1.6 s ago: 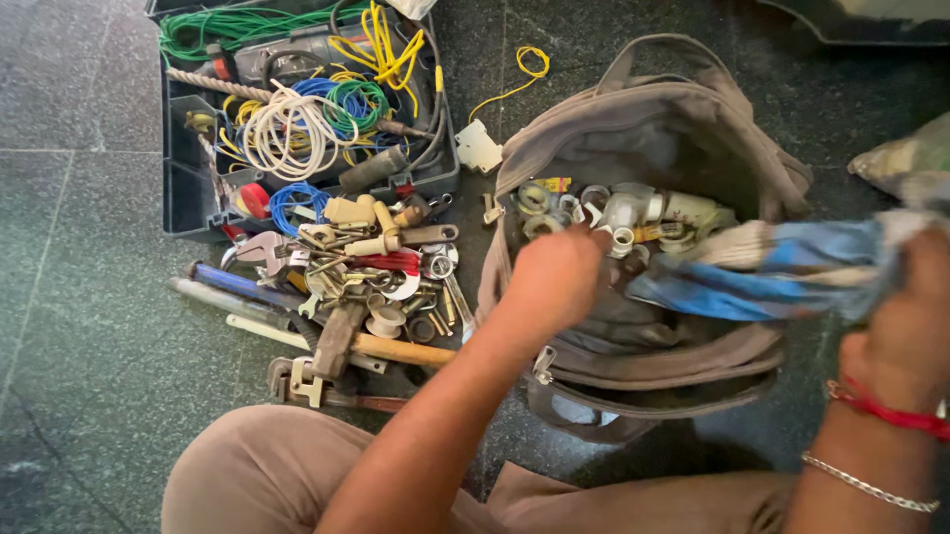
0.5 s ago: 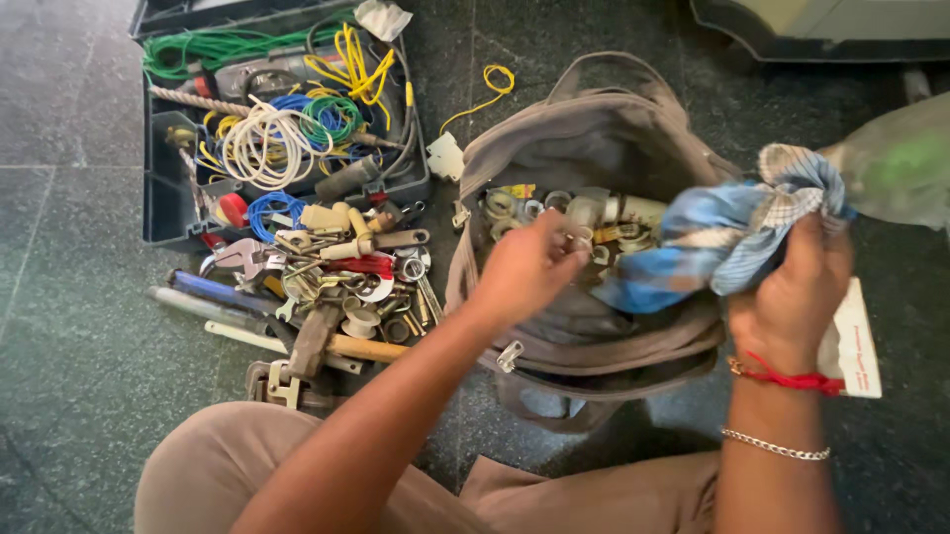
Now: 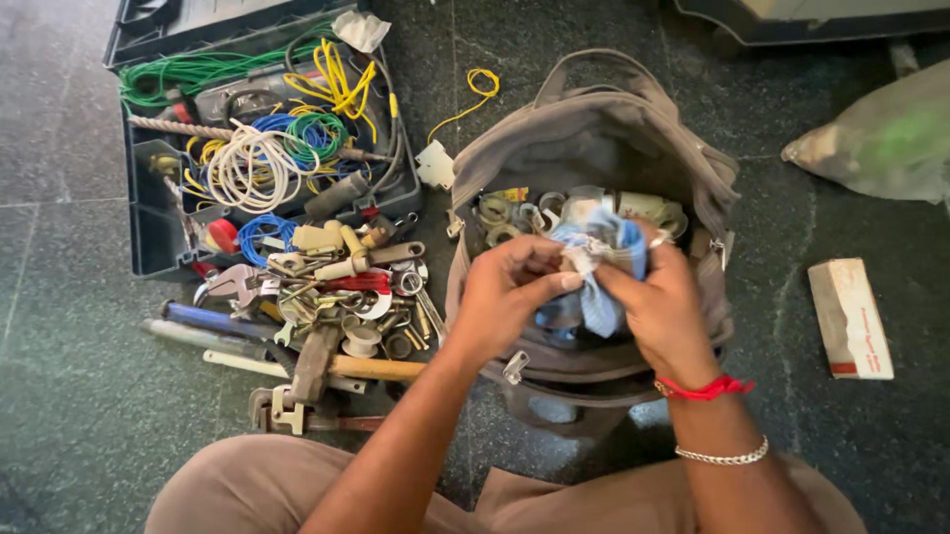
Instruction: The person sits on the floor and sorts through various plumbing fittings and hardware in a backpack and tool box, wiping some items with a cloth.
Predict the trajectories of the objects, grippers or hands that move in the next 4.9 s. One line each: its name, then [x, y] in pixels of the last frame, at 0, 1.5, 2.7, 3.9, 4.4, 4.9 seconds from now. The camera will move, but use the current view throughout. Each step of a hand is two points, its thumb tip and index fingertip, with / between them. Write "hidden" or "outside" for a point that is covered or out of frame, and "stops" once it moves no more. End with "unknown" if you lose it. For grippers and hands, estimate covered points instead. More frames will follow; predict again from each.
blue plaid cloth: [597, 270] [617, 263] [609, 288] [594, 286] stops
left hand: [573, 278]/[573, 257] [574, 272]/[587, 231] [591, 281]/[581, 245] [575, 272]/[571, 253] stops
right hand: [594, 266]/[595, 229] [657, 232]/[624, 220] [616, 248]/[601, 236] [594, 272]/[592, 248] [617, 257]/[608, 241] [589, 272]/[585, 247]

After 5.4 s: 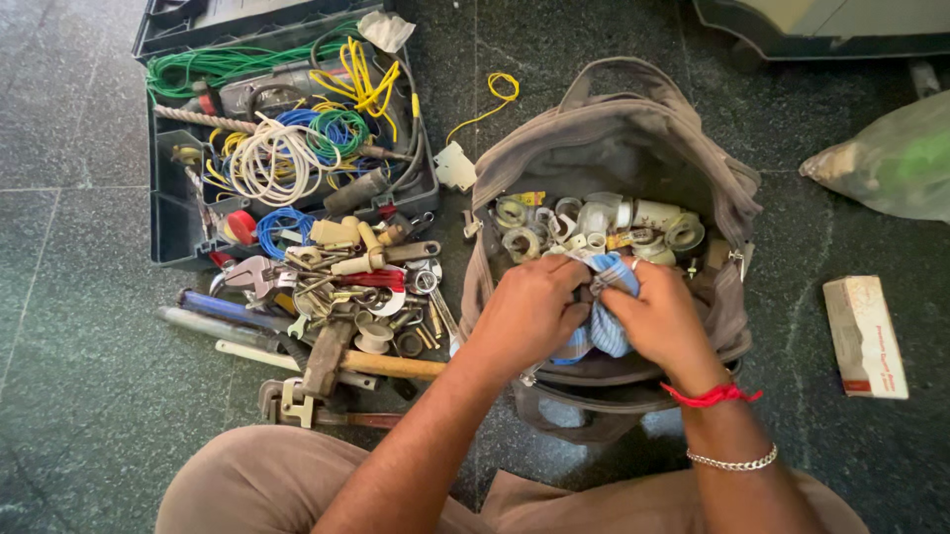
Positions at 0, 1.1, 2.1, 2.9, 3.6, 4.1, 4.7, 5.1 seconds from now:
blue plaid cloth: [603, 304] [772, 243] [835, 217] [616, 251] [599, 288] [598, 293] [608, 307] [608, 302]
cream plastic pipe coupling: hidden [584, 255] [611, 239] [585, 245] [585, 246] [581, 242] [588, 254] [588, 247]
left hand: [586, 308]/[584, 282] [363, 212]/[341, 183] [617, 245]/[605, 221] [564, 231]/[579, 242] [566, 235]/[579, 243] [564, 229]/[571, 239] [577, 246]/[579, 250] [573, 239]/[581, 244]
right hand: [605, 293]/[596, 278] [891, 224]/[876, 209] [923, 221]/[927, 198] [613, 256]/[630, 225] [591, 283]/[595, 257] [592, 279]/[599, 244] [591, 283]/[592, 263] [598, 270]/[603, 250]

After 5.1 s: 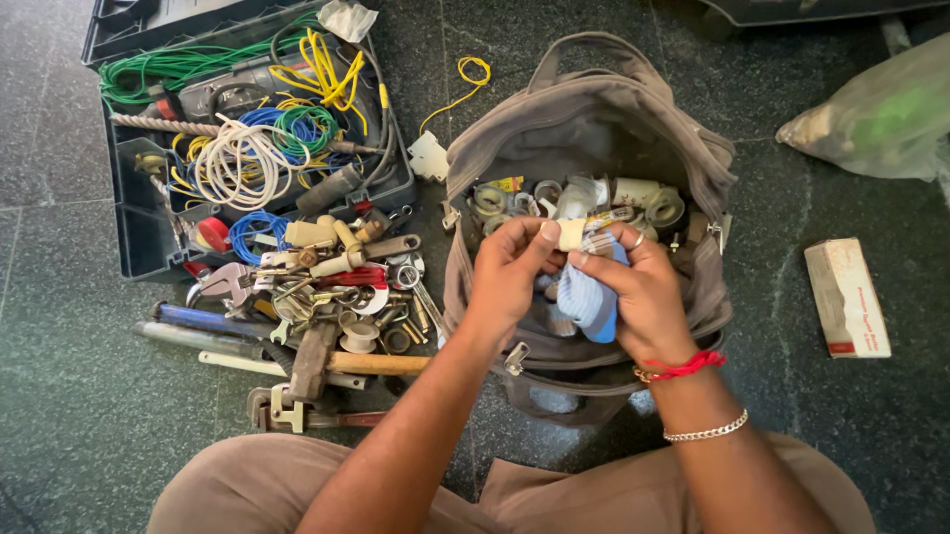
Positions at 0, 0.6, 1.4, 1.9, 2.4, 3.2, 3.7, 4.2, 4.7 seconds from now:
blue plaid cloth: [591, 289] [576, 233] [602, 242] [604, 251] [595, 268] [610, 273] [615, 278] [623, 276] [623, 264]
cream plastic pipe coupling: [568, 234] [558, 228] [543, 220] [561, 243] [567, 248] [578, 249] [589, 248] [596, 238] [587, 259]
left hand: [553, 227]/[561, 232] [565, 246]/[572, 237] [534, 212]/[542, 205] [576, 249]/[569, 233] [575, 235]/[572, 241] [567, 233]/[571, 274] [572, 234]/[580, 267] [599, 256]/[578, 231] [587, 244]/[596, 270]
right hand: [580, 258]/[583, 237] [571, 266]/[582, 198] [623, 243]/[624, 190] [618, 256]/[619, 207] [607, 291]/[594, 233] [591, 271]/[594, 237] [595, 260]/[603, 244] [621, 237]/[618, 222] [612, 244]/[621, 209]

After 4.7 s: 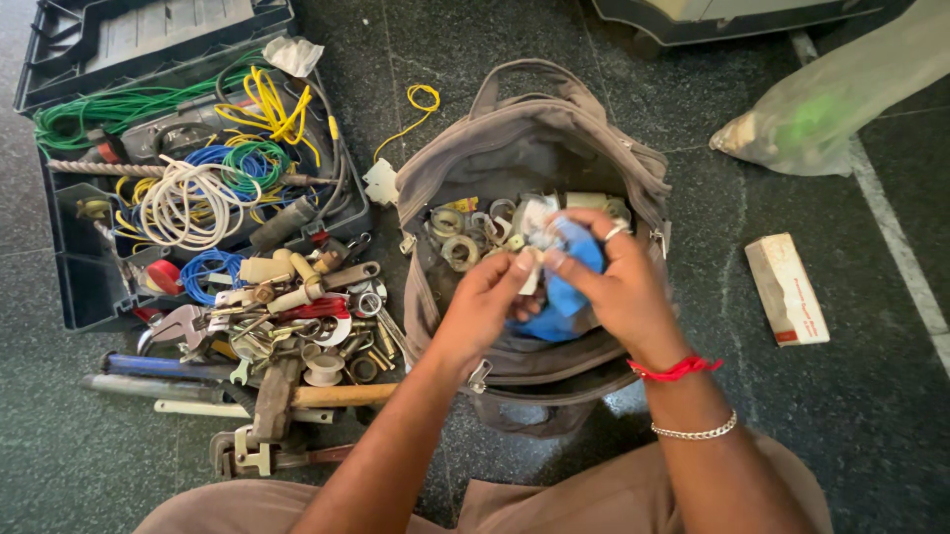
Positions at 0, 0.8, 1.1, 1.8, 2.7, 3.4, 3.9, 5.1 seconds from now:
blue plaid cloth: [561, 274] [685, 216] [737, 198] [623, 254] [645, 277] [624, 260] [618, 266] [617, 272]
cream plastic pipe coupling: [530, 271] [523, 263] [525, 259] [536, 243] [554, 267] [533, 255] [516, 264] [522, 257]
left hand: [527, 258]/[539, 281] [528, 256]/[532, 275] [535, 258]/[535, 260] [539, 253]/[555, 247] [561, 283]/[549, 251] [507, 249]/[532, 261] [503, 246]/[524, 248] [526, 268]/[531, 236]
right hand: [549, 257]/[554, 223] [679, 234]/[677, 227] [745, 197]/[763, 173] [562, 257]/[566, 224] [571, 263]/[558, 243] [594, 237]/[582, 213] [533, 271]/[529, 235] [558, 255]/[545, 247]

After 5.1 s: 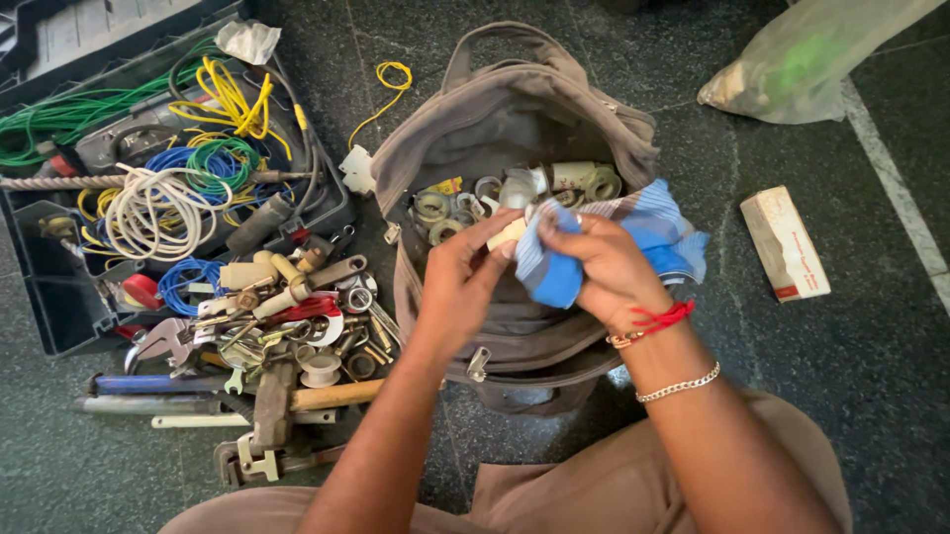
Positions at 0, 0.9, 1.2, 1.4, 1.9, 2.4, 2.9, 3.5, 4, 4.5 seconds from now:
blue plaid cloth: [609, 242] [641, 202] [641, 187] [641, 194] [633, 199] [626, 197] [635, 199] [587, 221] [556, 245] [561, 244]
cream plastic pipe coupling: [508, 234] [451, 216] [299, 224] [231, 256] [199, 276] [169, 295] stops
cream pipe saddle clamp: hidden hidden hidden hidden hidden hidden [485, 212] [491, 255] [481, 246] [488, 229]
left hand: [514, 245]/[517, 211] [468, 224]/[448, 176] [315, 248]/[288, 188] [234, 279]/[213, 238] [275, 242]/[227, 199] [488, 221]/[483, 204] [484, 203]/[483, 201] [476, 229]/[477, 244] [485, 222]/[486, 209] [489, 223]/[492, 245]
right hand: [546, 229]/[532, 222] [635, 161]/[653, 144] [632, 152]/[668, 102] [635, 154]/[671, 104] [633, 157]/[655, 127] [616, 158]/[620, 135] [622, 158]/[623, 135] [562, 179]/[555, 170] [502, 241]/[502, 199] [515, 222]/[516, 195]

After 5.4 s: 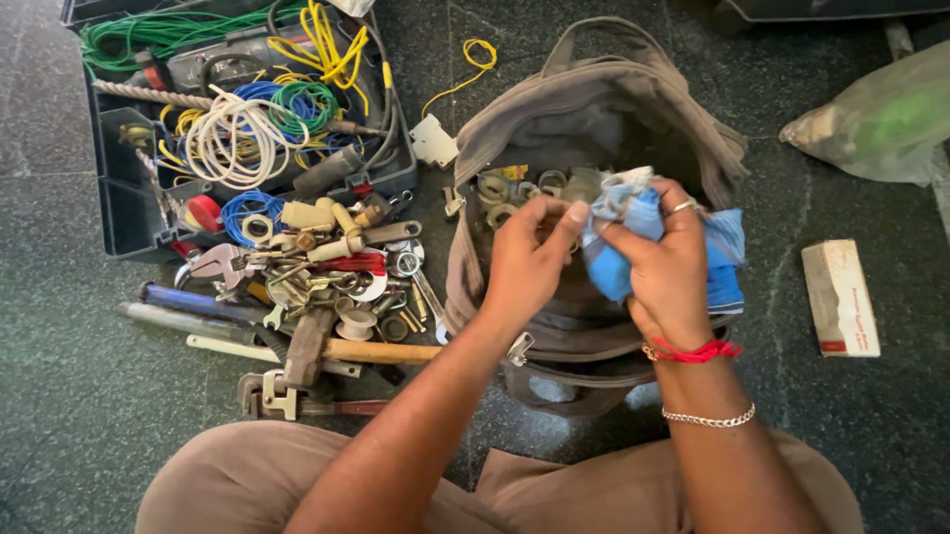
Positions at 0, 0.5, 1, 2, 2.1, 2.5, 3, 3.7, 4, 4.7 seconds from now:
blue plaid cloth: [653, 240] [664, 237] [654, 241] [692, 220] [700, 219] [687, 230] [691, 214] [644, 238] stops
cream pipe saddle clamp: [584, 221] [592, 222] [570, 212] [283, 231] [291, 227] [296, 234] stops
cream pipe saddle clamp: hidden hidden hidden hidden hidden hidden hidden [559, 212] [577, 207] [596, 227]
left hand: [586, 212]/[581, 214] [600, 242]/[588, 212] [574, 205]/[575, 208] [288, 231]/[256, 227] [292, 228]/[261, 211] [547, 253]/[544, 242] [553, 234]/[552, 231] [554, 217]/[531, 193] [575, 222]/[556, 200] [583, 231]/[571, 225]
right hand: [600, 221]/[624, 191] [637, 206]/[640, 181] [594, 226]/[607, 192] [686, 189]/[718, 160] [692, 188]/[727, 154] [675, 194]/[699, 165] [685, 176]/[704, 154] [575, 231]/[588, 198] [602, 210]/[618, 183] [646, 186]/[627, 177]

